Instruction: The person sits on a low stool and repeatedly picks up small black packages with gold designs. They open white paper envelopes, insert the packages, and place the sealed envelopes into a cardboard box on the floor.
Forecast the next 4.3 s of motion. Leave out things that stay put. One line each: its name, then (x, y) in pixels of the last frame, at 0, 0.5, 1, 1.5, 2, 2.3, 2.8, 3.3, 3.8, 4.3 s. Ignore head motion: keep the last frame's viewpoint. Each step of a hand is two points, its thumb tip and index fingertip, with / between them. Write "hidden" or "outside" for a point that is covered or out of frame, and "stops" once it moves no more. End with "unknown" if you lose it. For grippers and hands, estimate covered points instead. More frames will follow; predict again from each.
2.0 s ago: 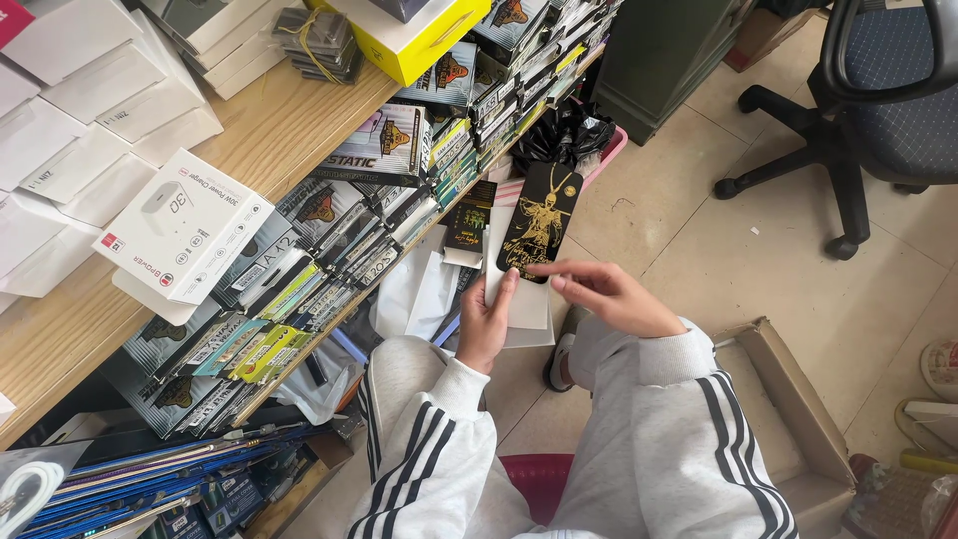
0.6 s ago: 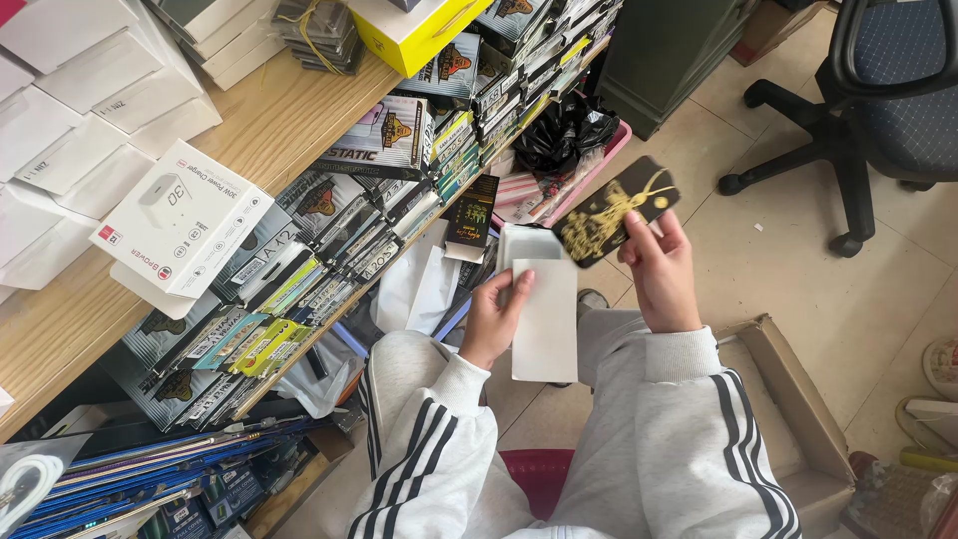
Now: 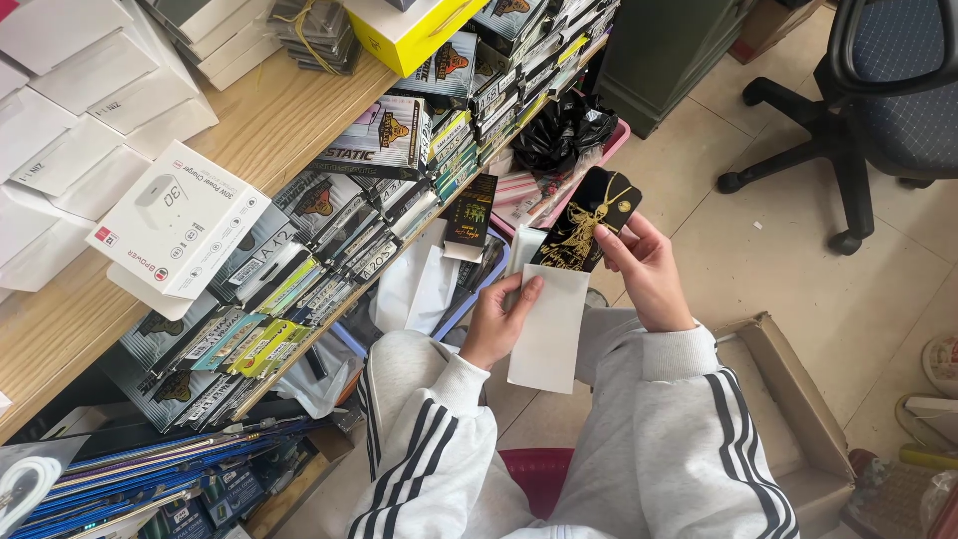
black screen protector with gold warrior design: (587, 228) (564, 258) (543, 316) hidden hidden hidden hidden hidden hidden hidden
white paper envelope: (548, 328) (546, 329) (542, 324) (556, 308) (809, 275) (863, 436) (789, 522) (804, 520) (808, 503) hidden
white paper envelope: hidden hidden hidden hidden (545, 289) (557, 291) (573, 296) (569, 294) (564, 296) (545, 293)
stack of white paper envelopes: (525, 265) (522, 264) (529, 260) (533, 264) (519, 294) (533, 297) (551, 300) (548, 298) (543, 299) (527, 299)
left hand: (543, 278)/(543, 302) (543, 280)/(549, 295) (532, 276)/(539, 292) (537, 280)/(542, 288) (522, 270)/(553, 274) (537, 276)/(564, 281) (563, 278)/(582, 286) (557, 279)/(576, 286) (552, 281)/(570, 286) (536, 292)/(555, 277)
right hand: (597, 230)/(598, 210) (578, 248)/(590, 195) (566, 256)/(555, 259) (569, 263)/(569, 229) (856, 280)/(868, 265) (891, 459)/(891, 454) outside/(810, 536) outside/(815, 525) (804, 527)/(832, 523) (827, 348)/(838, 334)

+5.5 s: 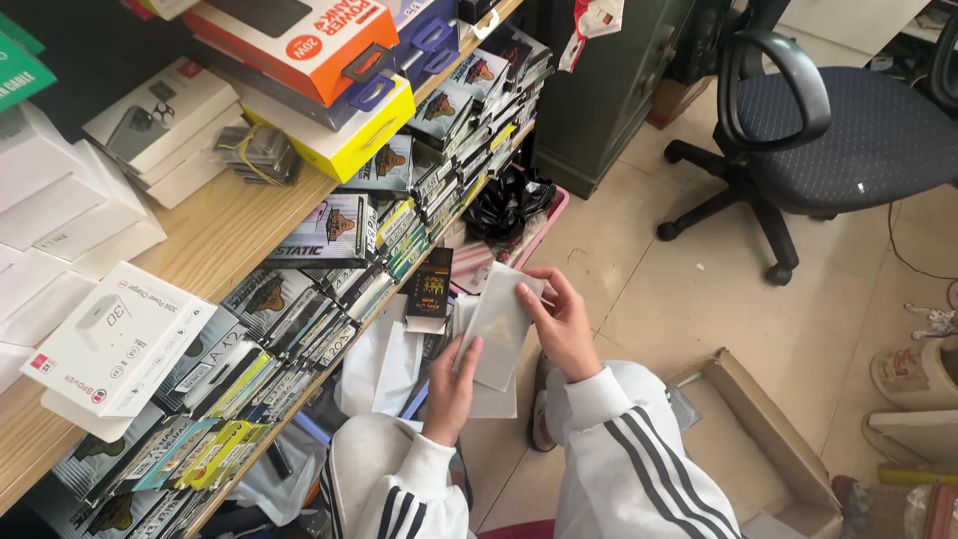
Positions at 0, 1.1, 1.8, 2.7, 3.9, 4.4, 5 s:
black screen protector with gold gorilla logo: hidden (512, 309) (589, 256) (498, 293) stops
white paper envelope: (498, 325) (502, 351) (493, 345) (486, 348) stops
left hand: (478, 342)/(490, 339) (500, 350)/(496, 378) (488, 345)/(490, 368) (484, 341)/(486, 360) stops
right hand: (519, 288)/(519, 273) (529, 281)/(528, 276) (609, 252)/(605, 254) (504, 303)/(494, 264) (493, 323)/(480, 281) (496, 323)/(472, 306) (498, 320)/(483, 279)

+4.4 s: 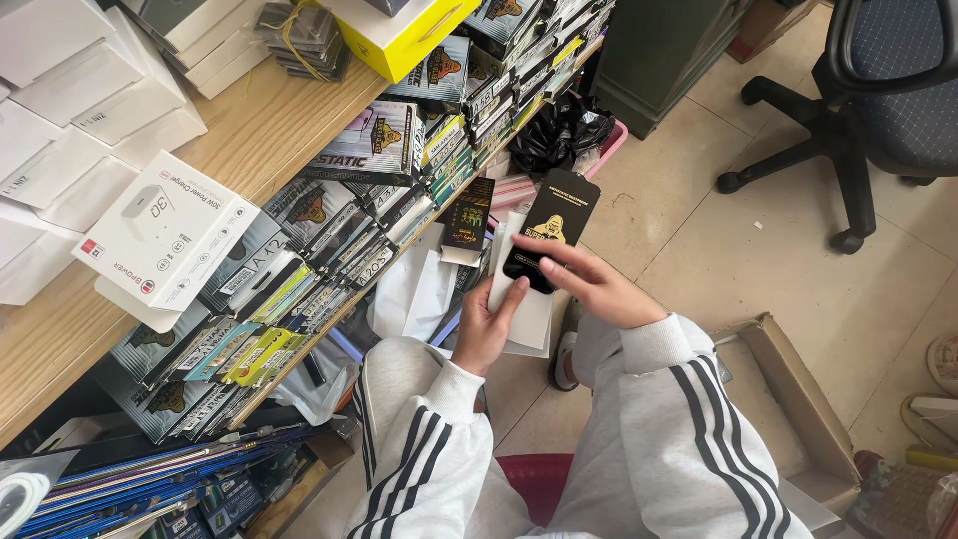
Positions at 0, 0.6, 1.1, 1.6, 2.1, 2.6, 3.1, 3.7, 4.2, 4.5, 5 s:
black screen protector with gold gorilla logo: (551, 231) (547, 231) (550, 231) (537, 227) (541, 227) (536, 226) (516, 215) (555, 235) (539, 225) (550, 231) (556, 237)
white paper envelope: (525, 289) (523, 288) (523, 287) (516, 282) (518, 285) (514, 280) (502, 271) (528, 292) (516, 281) (521, 288) (527, 292)
stack of white paper envelopes: (510, 293) (509, 294) (508, 293) (504, 289) (505, 291) (502, 288) (493, 281) (513, 297) (504, 288) (508, 294) (512, 297)
left hand: (527, 280)/(526, 300) (523, 278)/(523, 301) (525, 279)/(525, 299) (516, 270)/(519, 291) (520, 273)/(521, 292) (515, 268)/(516, 292) (497, 267)/(503, 279) (529, 280)/(529, 298) (516, 274)/(518, 292) (523, 278)/(523, 298) (530, 280)/(528, 302)
right hand: (544, 262)/(517, 242) (544, 259)/(532, 213) (558, 240)/(534, 220) (542, 257)/(526, 219) (559, 234)/(536, 215) (560, 235)/(546, 199) (532, 279)/(508, 276) (585, 217)/(590, 172) (529, 283)/(506, 256) (549, 249)/(523, 235) (548, 249)/(545, 197)

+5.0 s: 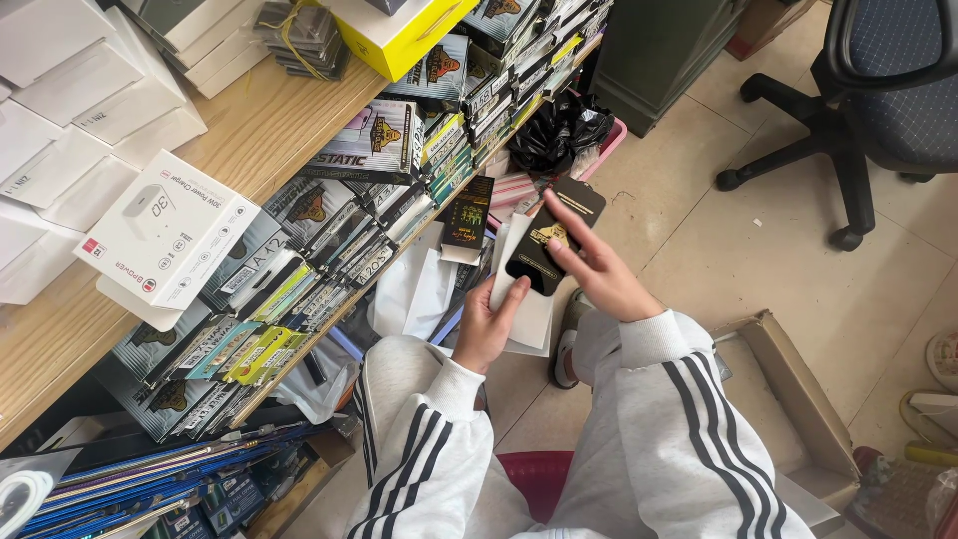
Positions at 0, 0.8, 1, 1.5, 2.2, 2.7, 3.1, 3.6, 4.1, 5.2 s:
black screen protector with gold gorilla logo: (555, 235) (555, 233) (544, 227) (549, 230) (520, 217) (543, 225) (545, 228) (543, 225) (556, 235) (546, 228)
white paper envelope: (527, 290) (528, 290) (520, 282) (522, 285) (505, 271) (518, 282) (520, 284) (518, 281) (527, 290) (518, 282)
stack of white paper envelopes: (512, 295) (513, 294) (508, 288) (509, 291) (496, 280) (506, 288) (508, 290) (506, 287) (512, 295) (506, 288)
left hand: (530, 278)/(527, 300) (530, 280)/(528, 300) (521, 273)/(522, 292) (523, 274)/(524, 294) (501, 266)/(508, 280) (518, 270)/(520, 289) (520, 270)/(521, 292) (518, 271)/(520, 289) (526, 277)/(527, 297) (519, 272)/(521, 294)
right hand: (548, 247)/(545, 195) (578, 218)/(591, 165) (543, 249)/(536, 202) (551, 241)/(532, 217) (534, 275)/(511, 254) (572, 224)/(558, 196) (550, 248)/(547, 198) (540, 266)/(515, 251) (554, 239)/(549, 191) (543, 253)/(530, 212)

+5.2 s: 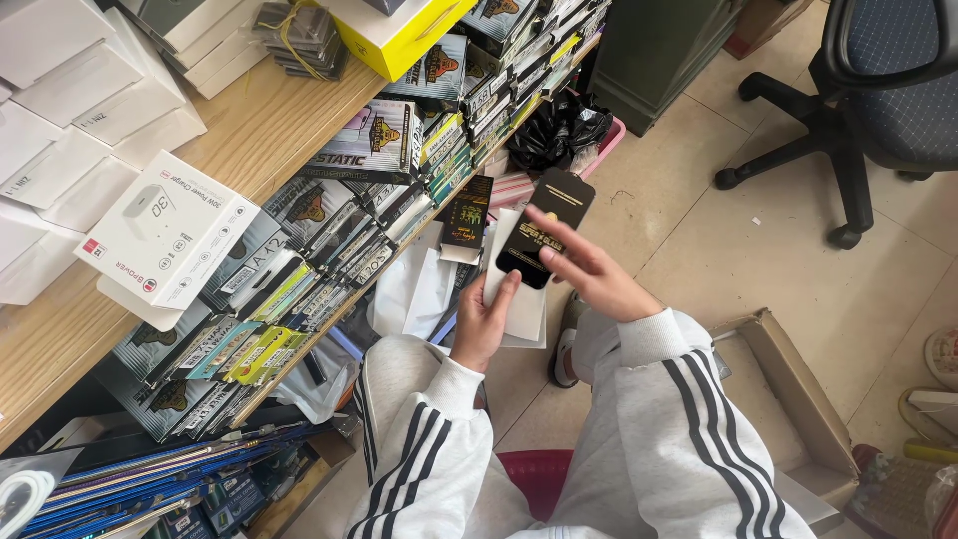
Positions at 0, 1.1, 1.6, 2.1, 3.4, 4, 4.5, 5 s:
right hand: (542, 253)/(529, 211) (536, 261)/(526, 213) (548, 249)/(526, 233) (551, 242)/(551, 189) (529, 274)/(510, 238) (580, 214)/(582, 173) (527, 284)/(503, 260) (583, 214)/(613, 170)

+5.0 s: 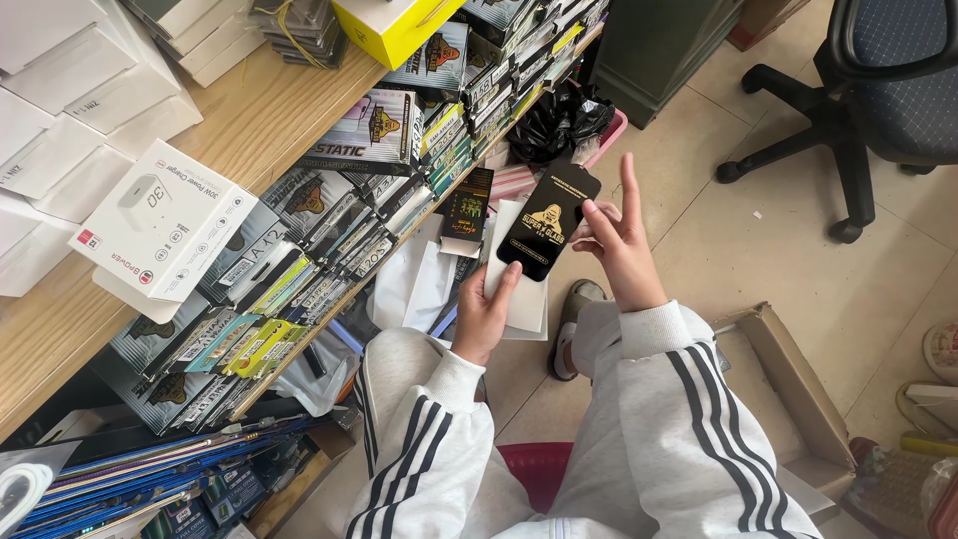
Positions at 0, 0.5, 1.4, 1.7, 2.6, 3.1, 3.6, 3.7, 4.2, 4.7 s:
black screen protector with gold gorilla logo: (549, 220) (572, 216) (579, 201) (571, 214) (547, 261) (534, 311) hidden hidden hidden hidden
white paper envelope: (519, 273) (538, 276) (540, 315) (540, 318) (537, 322) (532, 314) (547, 298) (551, 295) (821, 368) (809, 498)
stack of white paper envelopes: (507, 280) (515, 288) (516, 262) (517, 259) (515, 261) (516, 253) (517, 259) (520, 269) (523, 287) (546, 295)
left hand: (520, 262)/(520, 287) (523, 266)/(531, 284) (535, 271)/(540, 286) (535, 269)/(537, 292) (538, 272)/(539, 295) (526, 266)/(530, 288) (525, 273)/(536, 277) (523, 274)/(537, 272) (524, 277)/(535, 265) (548, 284)/(557, 273)
right hand: (586, 206)/(616, 162) (579, 212)/(584, 187) (591, 203)/(604, 184) (580, 210)/(586, 188) (568, 218)/(566, 198) (546, 246)/(541, 255) (563, 247)/(560, 224) (587, 246)/(587, 214) (861, 380)/(866, 374) (828, 525)/(831, 518)

